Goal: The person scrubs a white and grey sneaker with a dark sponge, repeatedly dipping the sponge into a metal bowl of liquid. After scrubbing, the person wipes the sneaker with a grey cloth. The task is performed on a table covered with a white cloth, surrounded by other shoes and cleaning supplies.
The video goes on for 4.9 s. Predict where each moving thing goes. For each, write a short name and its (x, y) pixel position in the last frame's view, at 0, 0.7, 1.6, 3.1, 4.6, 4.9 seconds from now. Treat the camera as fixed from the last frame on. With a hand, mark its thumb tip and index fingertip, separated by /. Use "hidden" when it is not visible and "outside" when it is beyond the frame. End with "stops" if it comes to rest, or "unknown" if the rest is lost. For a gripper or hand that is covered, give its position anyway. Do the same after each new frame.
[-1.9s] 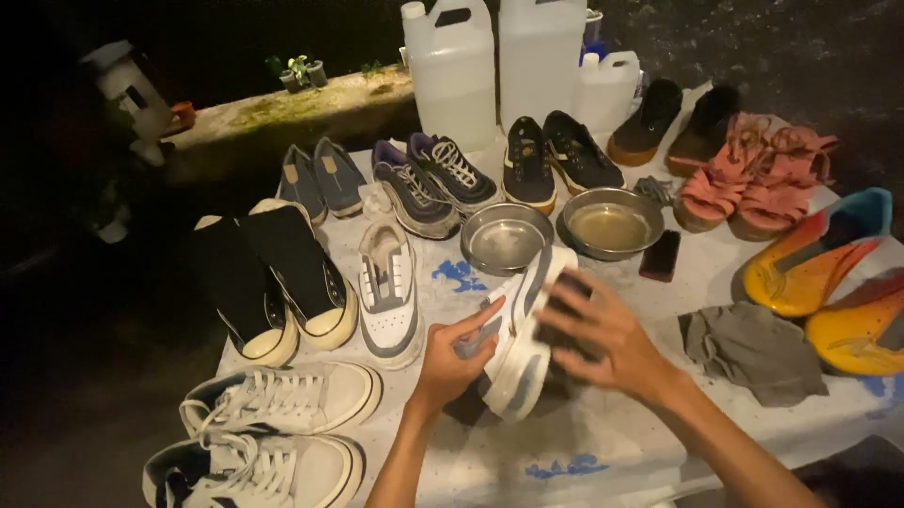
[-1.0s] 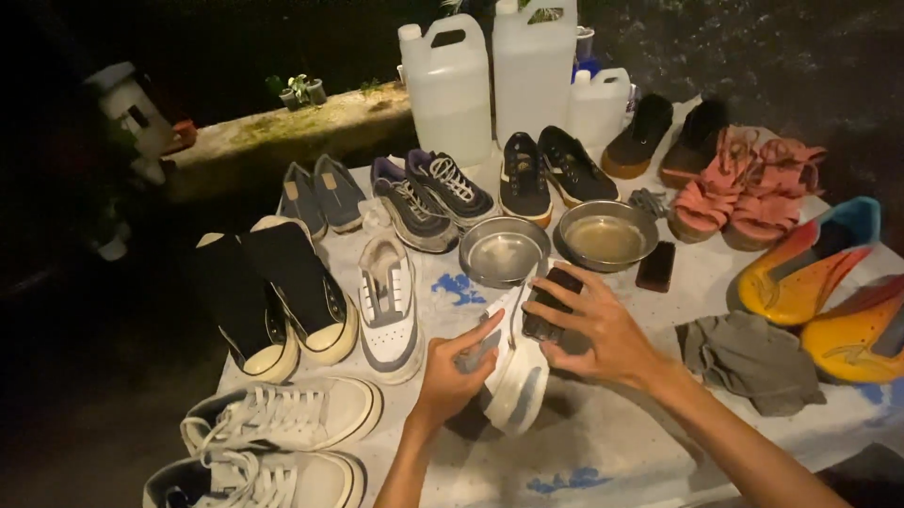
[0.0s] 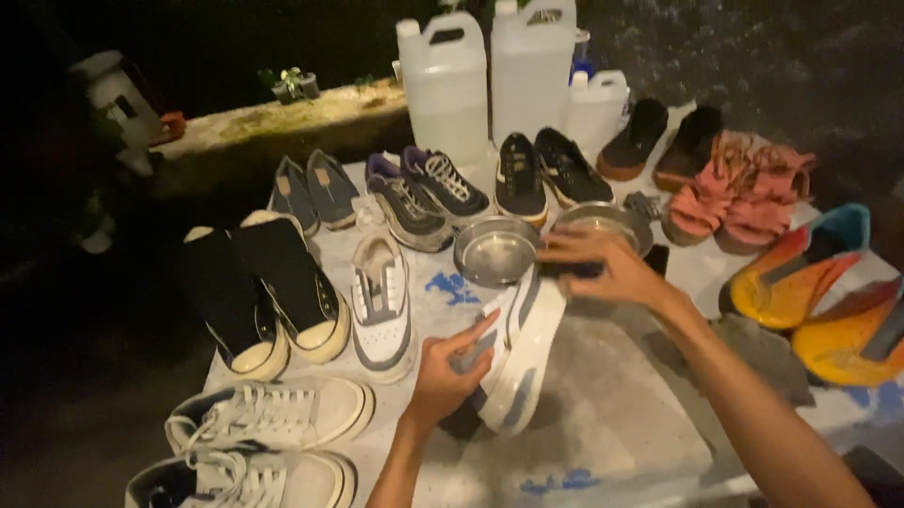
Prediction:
dark scrubbing sponge: (569, 262) (580, 267) (574, 279) (568, 287) (576, 268) (579, 268)
right hand: (560, 284)/(539, 255) (563, 295)/(546, 264) (556, 320)/(545, 285) (547, 314)/(536, 279) (562, 281)/(548, 254) (565, 281)/(549, 255)

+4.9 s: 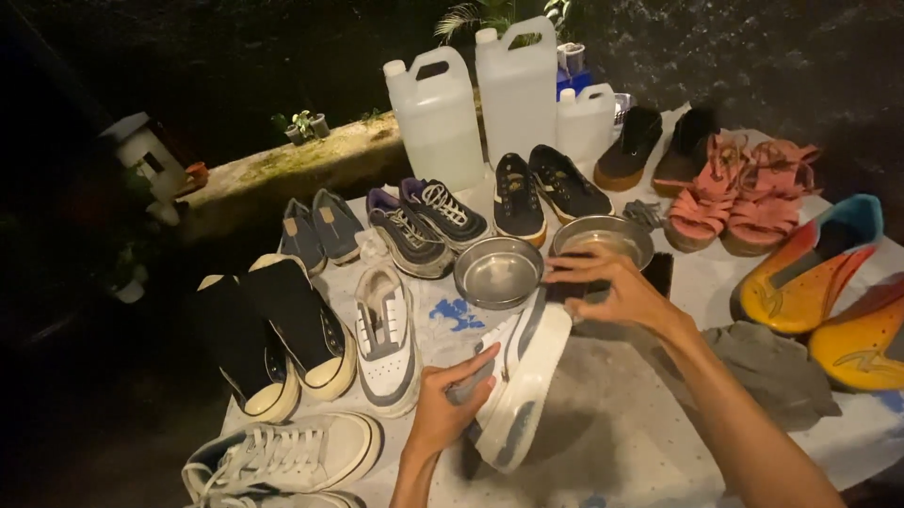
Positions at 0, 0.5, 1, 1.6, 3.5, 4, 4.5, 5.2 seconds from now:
white and grey sneaker: (518, 380) (518, 381) (517, 371) (516, 377) (523, 366) (520, 373) (521, 359) (524, 361)
dark scrubbing sponge: (576, 285) (577, 288) (587, 277) (583, 292) (536, 432) (547, 382) (509, 430) (519, 443)
right hand: (564, 299)/(544, 274) (563, 306)/(545, 274) (572, 305)/(556, 275) (567, 318)/(552, 282) (525, 474)/(528, 405) (529, 432)/(527, 368) (492, 470)/(481, 426) (489, 469)/(487, 433)

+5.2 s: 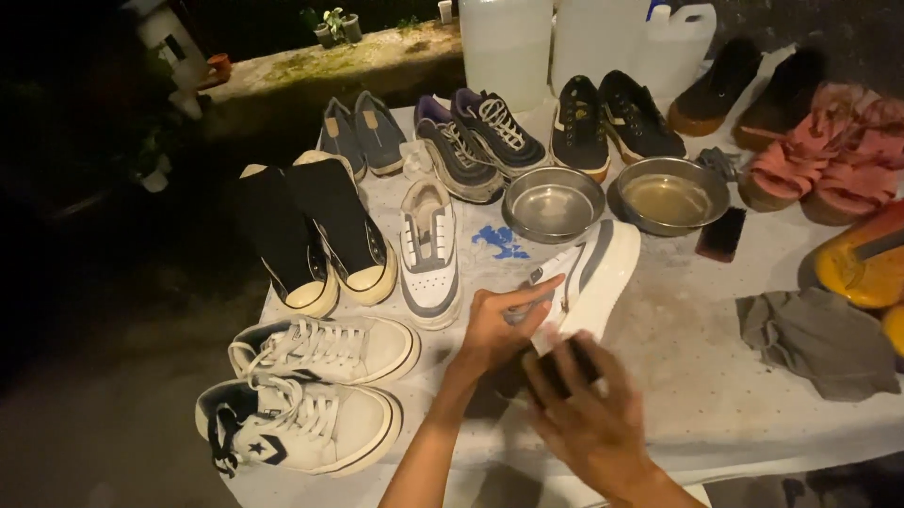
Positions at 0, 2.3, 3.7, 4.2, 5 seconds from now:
dark scrubbing sponge: (564, 370) (570, 370) (606, 334) (597, 310) (601, 297)
right hand: (529, 389)/(533, 356) (557, 425)/(569, 333) (563, 387)/(570, 334) (572, 351)/(566, 304) (580, 330)/(570, 294)

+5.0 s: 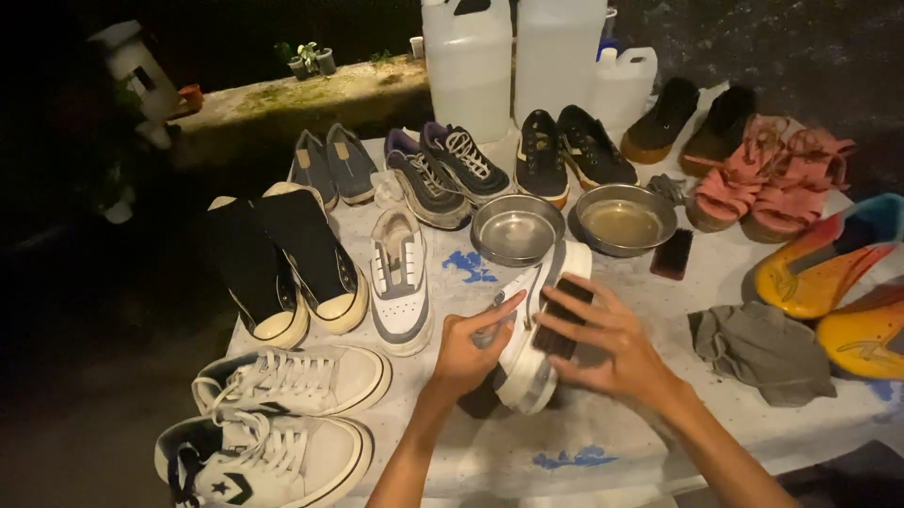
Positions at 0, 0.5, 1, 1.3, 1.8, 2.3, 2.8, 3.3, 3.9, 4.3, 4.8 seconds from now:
dark scrubbing sponge: (562, 317) (662, 284) (626, 219) (528, 204) (507, 234) (516, 237) stops
grey cloth: (763, 351) (763, 351) (763, 351) (763, 351) (763, 351) (763, 351) (743, 338) (714, 264) (641, 257) (627, 272) (610, 274)
right hand: (546, 350)/(534, 316) (656, 288)/(637, 254) (650, 222)/(626, 199) (512, 221)/(511, 201) (494, 254)/(508, 227) (661, 260)/(690, 242) (741, 371)/(728, 321) (698, 251)/(675, 232) (584, 243)/(584, 234) (590, 252)/(574, 241) (584, 281)/(570, 265)

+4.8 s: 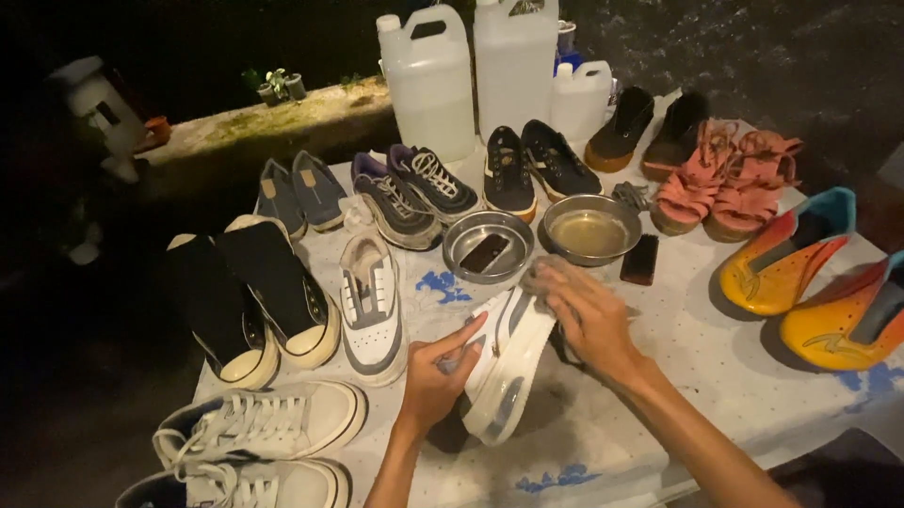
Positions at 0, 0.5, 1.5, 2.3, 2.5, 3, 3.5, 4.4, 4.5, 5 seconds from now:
white and grey sneaker: (507, 358) (504, 352) (512, 336) (516, 354) (551, 354) (560, 329) (557, 324) (537, 321) (546, 328) (535, 359)
grey cloth: (554, 299) (534, 324) (503, 408) (654, 419) (688, 417) (659, 372) (652, 371) (640, 393) (619, 414) (684, 426)
left hand: (476, 343)/(482, 310) (472, 348)/(482, 319) (475, 343)/(480, 311) (534, 298)/(524, 247) (562, 297)/(549, 231) (602, 260)/(604, 244) (597, 263)/(602, 245) (540, 265)/(548, 248) (536, 263)/(542, 247) (517, 293)/(519, 271)
right hand: (551, 293)/(536, 278) (524, 345)/(511, 331) (484, 441)/(477, 432) (704, 360)/(673, 354) (732, 354)/(699, 324) (608, 377)/(580, 323) (592, 403)/(598, 405) (540, 410)/(536, 411) (539, 453)/(536, 440) (592, 354)/(584, 343)

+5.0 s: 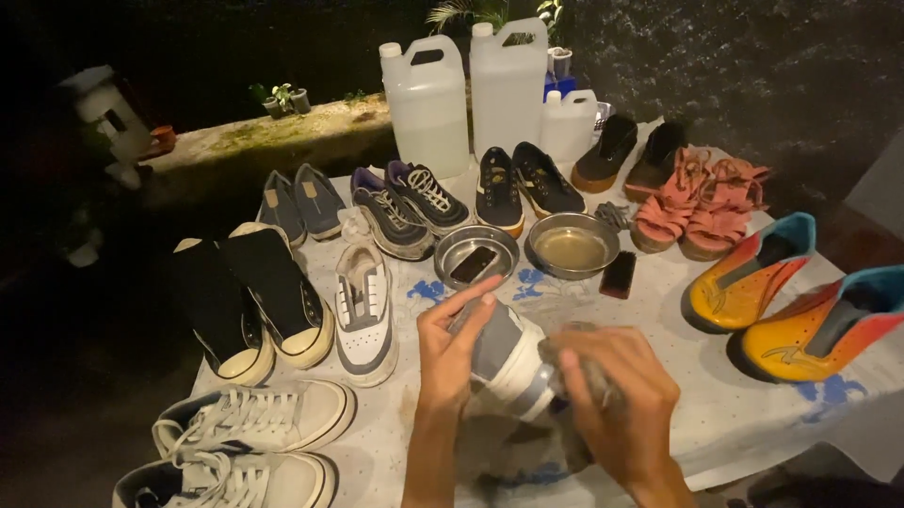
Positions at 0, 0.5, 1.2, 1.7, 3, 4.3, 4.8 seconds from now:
white and grey sneaker: (510, 358) (508, 370) (524, 380) (512, 381) (520, 401) (509, 381) (510, 390)
grey cloth: (588, 378) (599, 395) (596, 359) (577, 373) (576, 398) (566, 401) (603, 408)
left hand: (495, 297)/(499, 279) (481, 315)/(483, 291) (496, 326)/(499, 302) (489, 334)/(492, 311) (494, 360)/(496, 333) (491, 362)/(489, 334) (474, 371)/(472, 343)
right hand: (559, 353)/(552, 343) (570, 392)/(569, 381) (558, 365)/(553, 349) (534, 398)/(535, 390) (523, 388)/(526, 382) (536, 414)/(539, 409) (578, 414)/(574, 386)

